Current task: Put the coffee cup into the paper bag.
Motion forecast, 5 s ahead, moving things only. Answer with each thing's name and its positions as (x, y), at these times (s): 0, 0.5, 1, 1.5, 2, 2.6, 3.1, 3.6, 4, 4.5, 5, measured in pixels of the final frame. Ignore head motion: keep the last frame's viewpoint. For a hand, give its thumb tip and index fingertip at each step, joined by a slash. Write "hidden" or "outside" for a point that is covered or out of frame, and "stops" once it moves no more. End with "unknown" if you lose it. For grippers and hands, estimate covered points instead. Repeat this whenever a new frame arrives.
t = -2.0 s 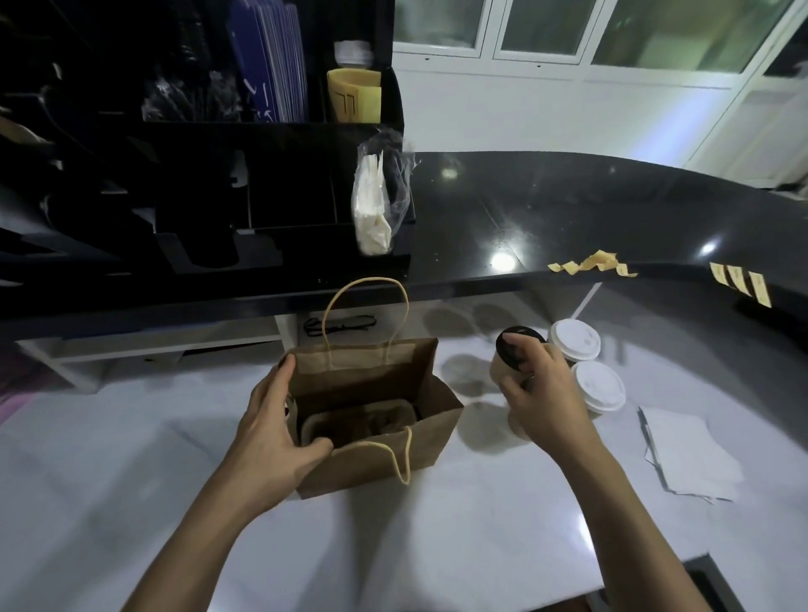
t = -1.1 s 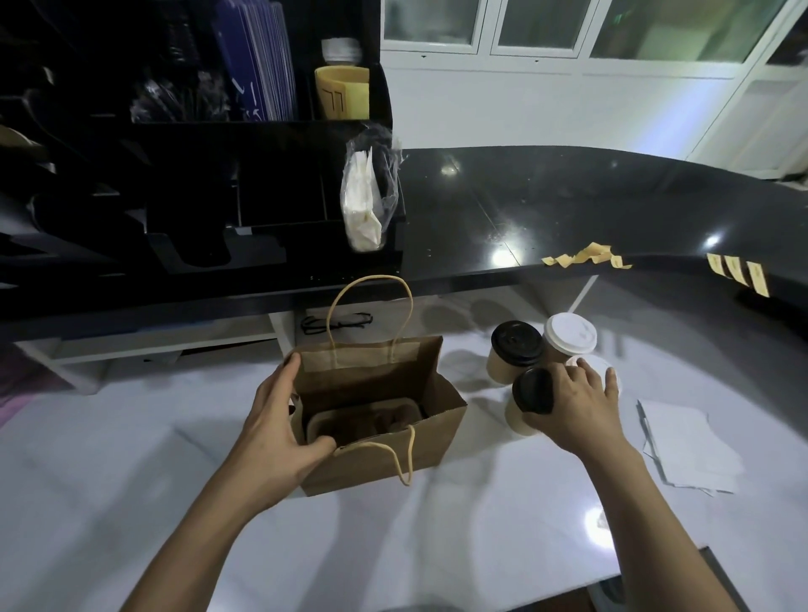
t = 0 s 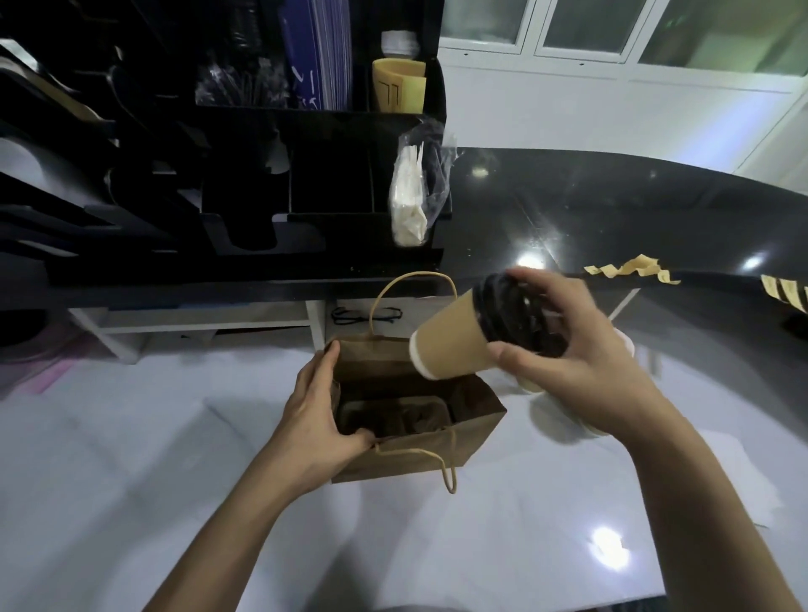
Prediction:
brown paper bag: (414, 414) (408, 417) (401, 413) (399, 403) (404, 404) (404, 408) (417, 406) stops
paper coffee cup with black lid: (477, 328) (399, 381) (372, 397) (359, 412) (359, 416) (364, 406) (372, 403) stops
paper coffee cup with black lid: (540, 358) (540, 358) (540, 358) (540, 358) (540, 358) (540, 358) (539, 357) (538, 356) (538, 357) (520, 344) (532, 303)
left hand: (371, 432)/(336, 338) (372, 437)/(335, 338) (371, 436)/(331, 335) (368, 435)/(329, 335) (371, 436)/(333, 336) (370, 435)/(333, 336) (379, 423)/(341, 332) (382, 422)/(340, 333) stops
right hand: (491, 351)/(509, 274) (412, 409)/(390, 330) (391, 417)/(353, 351) (366, 424)/(337, 382) (364, 421)/(343, 388) (374, 391)/(364, 362) (480, 337)/(470, 329) (534, 350)/(548, 335) (526, 363)/(556, 333) (499, 350)/(536, 313) (517, 314)/(550, 253)

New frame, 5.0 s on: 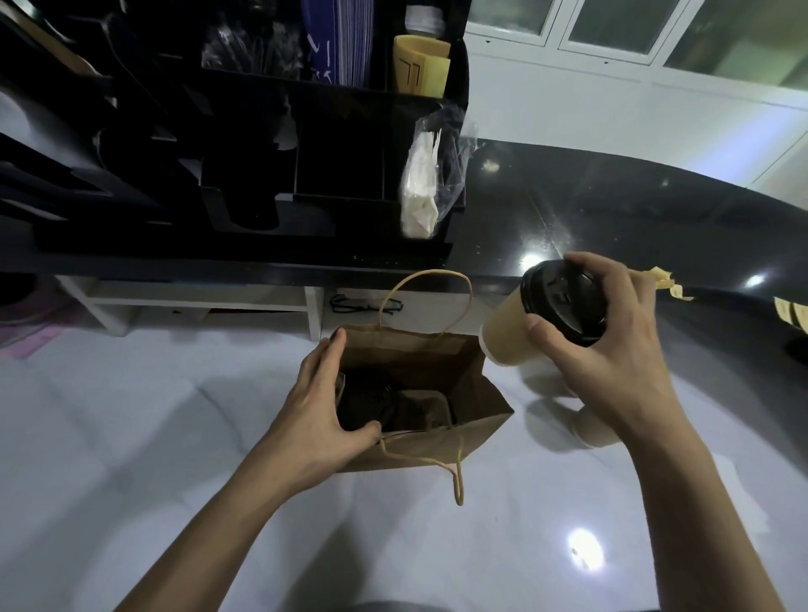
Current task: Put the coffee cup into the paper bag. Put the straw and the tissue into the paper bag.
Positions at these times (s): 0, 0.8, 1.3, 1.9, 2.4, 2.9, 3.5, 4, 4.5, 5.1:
brown paper bag: (418, 404) (411, 404) (415, 404) (414, 401) (414, 401) (416, 402) (411, 403) (375, 403) (330, 402) (327, 392)
paper coffee cup with black lid: (544, 312) (445, 383) (428, 391) (416, 392) (409, 392) (410, 395) (386, 411) (386, 411) (386, 411) hidden
left hand: (380, 423)/(341, 326) (380, 425)/(341, 327) (382, 426)/(342, 327) (380, 425)/(343, 325) (382, 425)/(342, 326) (380, 425)/(342, 327) (375, 425)/(336, 326) (329, 423)/(291, 325) (275, 421)/(238, 329) (231, 332)/(246, 323)
right hand: (527, 322)/(568, 260) (440, 405)/(445, 339) (427, 416)/(425, 348) (420, 410)/(419, 342) (423, 407)/(416, 352) (428, 395)/(422, 367) (469, 366)/(467, 352) (440, 367)/(437, 343) (391, 364)/(387, 341) (364, 295)/(358, 293)

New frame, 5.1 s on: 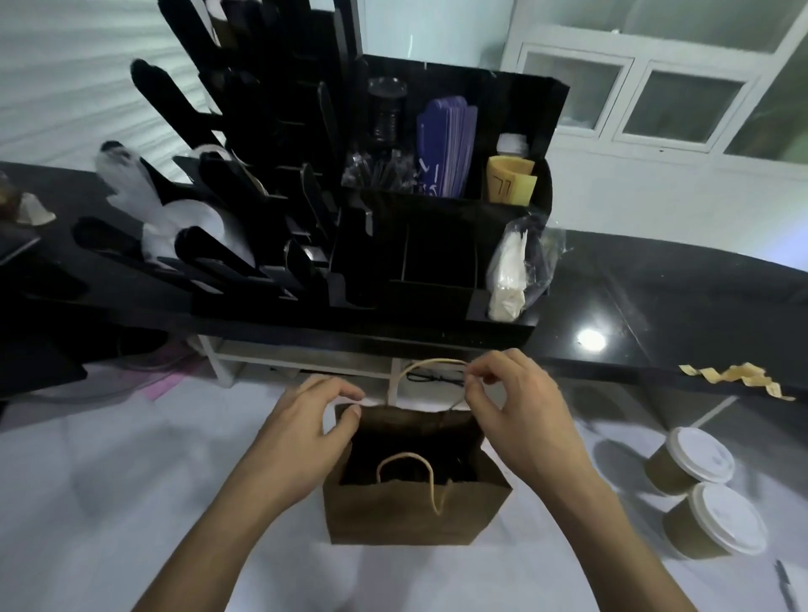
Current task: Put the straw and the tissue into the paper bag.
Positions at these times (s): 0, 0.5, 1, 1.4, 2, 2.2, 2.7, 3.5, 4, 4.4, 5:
wrapped black straw: hidden hidden hidden hidden hidden hidden (403, 151) (407, 122) (453, 205) (472, 279) (510, 337)
left hand: (355, 398)/(366, 390) (394, 274)/(409, 275) (403, 177)/(409, 168) (414, 178)/(404, 171) (401, 172)/(399, 151) (392, 176)/(399, 169) (393, 153)/(399, 145) (412, 68)/(414, 53) (456, 180)/(450, 147) (464, 251)/(464, 233) (416, 349)/(423, 346)
right hand: (467, 374)/(461, 372) (442, 251)/(438, 253) (428, 183)/(428, 185) (434, 187)/(433, 189) (433, 186)/(430, 188) (427, 185)/(424, 187) (424, 186)/(421, 186) (410, 155)/(417, 132) (463, 224)/(449, 216) (475, 291)/(467, 284) (506, 349)/(501, 338)

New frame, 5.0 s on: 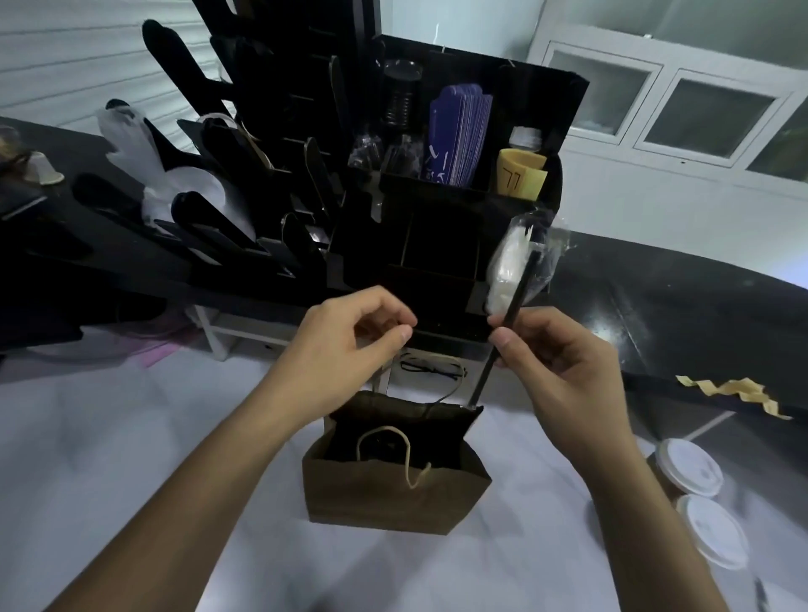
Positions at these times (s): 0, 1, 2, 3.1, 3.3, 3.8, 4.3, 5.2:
brown paper bag: (394, 466) (391, 456) (418, 464) (417, 472) stops
wrapped black straw: (502, 328) (392, 428) hidden hidden hidden hidden hidden hidden
left hand: (406, 334)/(413, 331) (364, 466)/(359, 367) (396, 467)/(388, 374) (530, 459)/(540, 437) (607, 507)/(614, 485) outside outside outside
right hand: (498, 341)/(493, 329) (410, 415)/(400, 400) (487, 432)/(487, 417) (572, 466)/(575, 439) (627, 502)/(632, 474) outside outside outside

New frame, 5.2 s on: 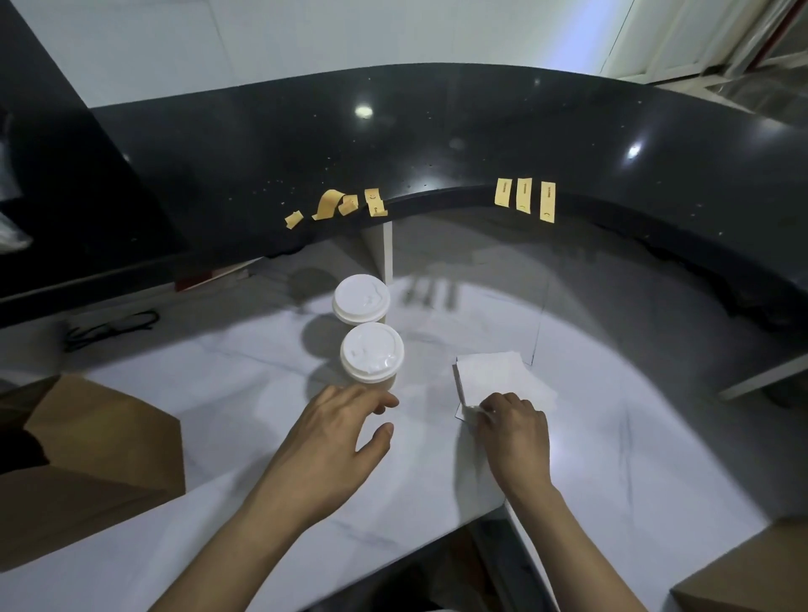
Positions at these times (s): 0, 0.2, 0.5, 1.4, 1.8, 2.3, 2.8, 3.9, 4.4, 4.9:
white tissue: (497, 384) (495, 386) (488, 393) (479, 397) (461, 414) (331, 492) (164, 486) outside outside outside
left hand: (389, 422)/(401, 398) (390, 423)/(400, 400) (386, 426)/(396, 404) (369, 431)/(380, 411) (373, 440)/(387, 408) (309, 459)/(309, 450) (140, 474)/(143, 437) outside outside outside
right hand: (485, 425)/(487, 426) (479, 410)/(486, 417) (508, 413)/(501, 409) (503, 403)/(496, 387) (458, 404)/(457, 392) (332, 440)/(346, 413) (237, 425)/(257, 435) (49, 351)/(62, 335) outside outside

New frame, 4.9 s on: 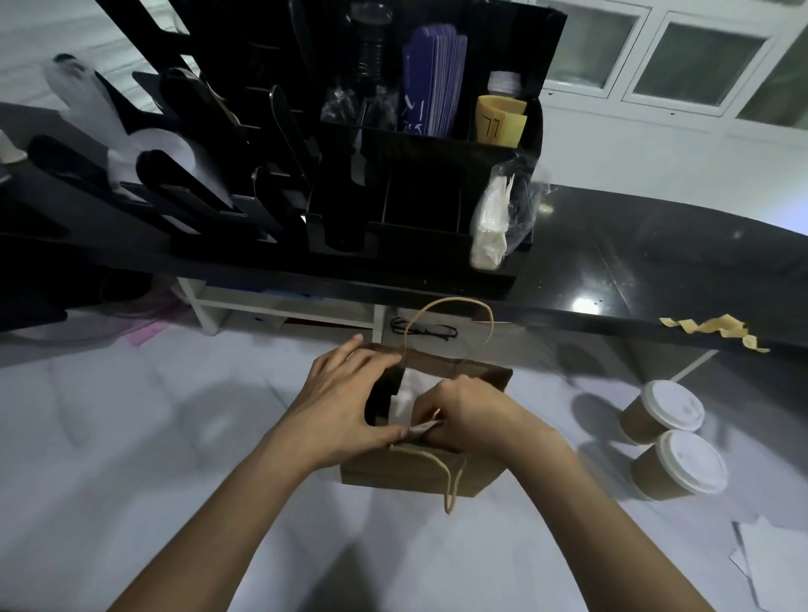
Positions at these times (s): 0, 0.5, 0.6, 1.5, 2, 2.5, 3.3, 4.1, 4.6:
brown paper bag: (423, 425) (423, 428) (423, 429) (424, 432) (424, 438) (441, 442) (444, 435) (445, 436) (458, 441)
white tissue: (417, 401) (420, 403) (421, 405) (461, 401) stops
left hand: (411, 426)/(402, 345) (404, 397)/(401, 357) (400, 392)/(399, 359) (393, 414)/(379, 404) (366, 407)/(364, 394) (392, 408)/(404, 390) (430, 431)/(427, 428) (394, 418)/(402, 358) (412, 410)/(429, 379)
right hand: (420, 430)/(413, 427) (415, 434)/(410, 419) (424, 430)/(414, 412) (498, 409)/(498, 399) (503, 429)/(495, 414) (523, 424)/(517, 409) (503, 445)/(487, 440) (514, 423)/(512, 380) (527, 418)/(520, 406)

